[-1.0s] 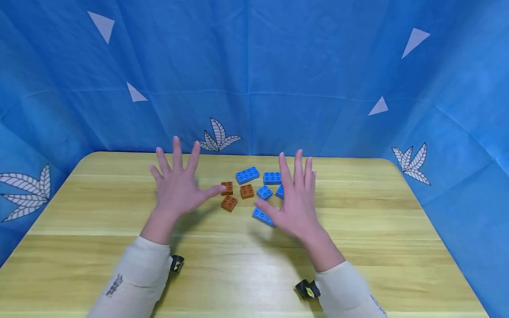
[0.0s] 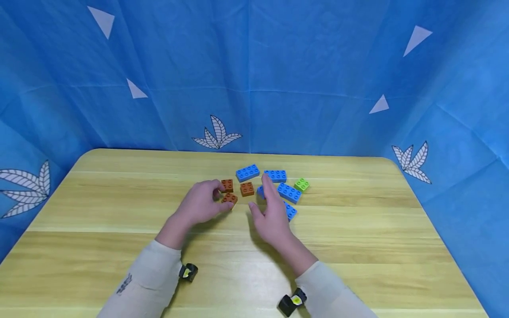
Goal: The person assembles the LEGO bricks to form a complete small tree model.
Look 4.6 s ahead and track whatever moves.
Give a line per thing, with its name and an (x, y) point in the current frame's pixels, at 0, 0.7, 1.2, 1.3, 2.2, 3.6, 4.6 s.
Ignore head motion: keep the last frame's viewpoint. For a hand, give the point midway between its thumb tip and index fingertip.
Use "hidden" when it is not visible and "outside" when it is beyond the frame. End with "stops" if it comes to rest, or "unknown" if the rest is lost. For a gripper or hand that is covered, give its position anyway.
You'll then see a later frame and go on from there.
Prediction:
brown 2x2 brick: (230, 200) (230, 198) (229, 200) (230, 200) (241, 199) (248, 200) (246, 200)
brown 2x2 brick: (247, 189) (247, 189) (245, 192) (245, 194) (248, 205) (250, 207) (246, 207)
blue 2x2 brick: (261, 192) (279, 182) stops
left hand: (231, 199) (234, 199) (233, 199) (232, 199) (243, 199) (251, 201) (229, 182)
right hand: (257, 188) (253, 186) (248, 188) (247, 190) (251, 203) stops

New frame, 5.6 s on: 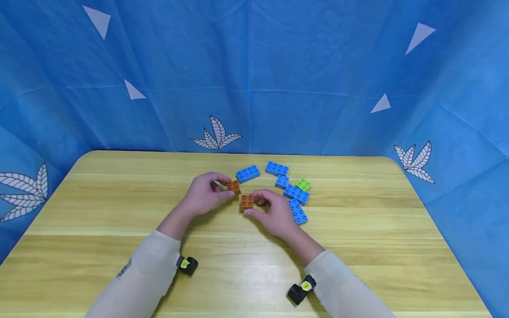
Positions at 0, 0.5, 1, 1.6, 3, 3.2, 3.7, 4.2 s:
brown 2x2 brick: (233, 187) (242, 193) (246, 198) stops
blue 2x4 brick: (247, 173) (247, 173) (247, 173) (247, 173) (247, 173) (248, 173) (248, 173) (237, 176)
left hand: (234, 187) (243, 194) (248, 197) (251, 198) (242, 173) (243, 173) (243, 175) (233, 176)

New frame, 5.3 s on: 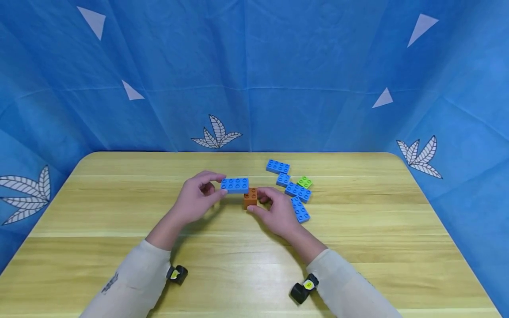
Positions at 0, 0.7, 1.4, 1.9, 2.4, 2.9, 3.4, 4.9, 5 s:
left hand: (228, 184) (230, 188) (230, 189) (235, 190) stops
right hand: (252, 199) (251, 199) (246, 188) (248, 189) (248, 189) (250, 193) (250, 194) (248, 187) (251, 188)

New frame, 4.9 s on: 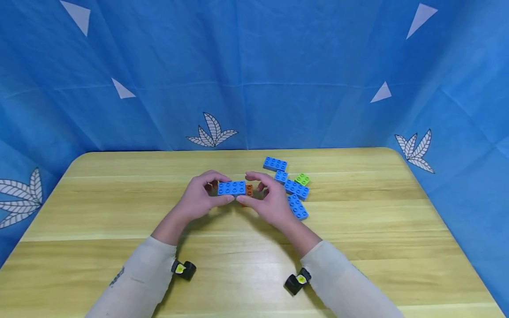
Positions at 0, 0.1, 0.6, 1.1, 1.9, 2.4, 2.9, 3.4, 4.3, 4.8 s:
blue 2x4 brick: (298, 208) (298, 208) (298, 208) (296, 207) (280, 196) (267, 188) (262, 188) stops
left hand: (235, 189) (234, 189) (235, 188) (235, 188) (236, 187) (235, 187) (244, 184) (253, 186) (253, 186) (243, 187)
right hand: (244, 186) (247, 187) (289, 200) (298, 214) (286, 200) (273, 191) (269, 186) (270, 185) (270, 185) (281, 189)

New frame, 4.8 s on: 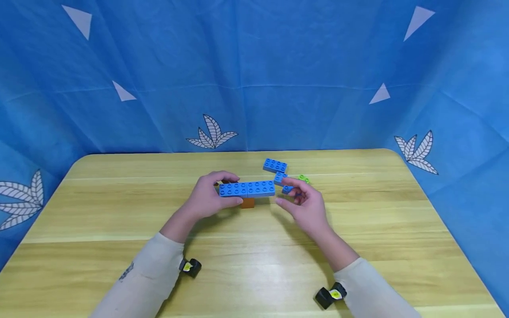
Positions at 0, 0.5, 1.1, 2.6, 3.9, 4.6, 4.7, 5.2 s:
blue 2x4 brick: (288, 189) (288, 189) (296, 191) (249, 177) (243, 183) (238, 182) stops
right hand: (281, 190) (305, 195) (302, 192) (264, 180) (264, 185) (261, 189) stops

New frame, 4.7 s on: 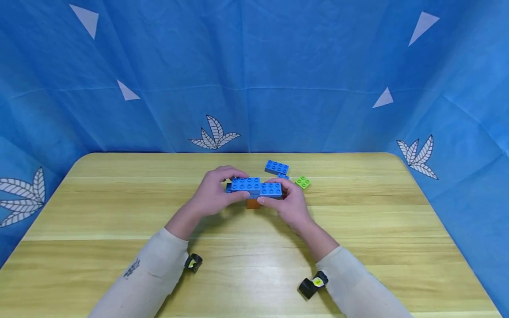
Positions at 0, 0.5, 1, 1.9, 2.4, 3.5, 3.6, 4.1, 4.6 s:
blue 2x2 brick: (283, 176) (283, 176) (283, 176) (283, 176) (282, 179) (280, 176) (277, 177) (270, 182) (270, 184)
lime green 2x2 brick: (303, 183) (303, 183) (303, 183) (303, 178) (307, 174) hidden hidden (307, 171) (307, 171)
right hand: (263, 190) (263, 190) (263, 190) (288, 191) (285, 181) (283, 177) (280, 179) (273, 183) (271, 185)

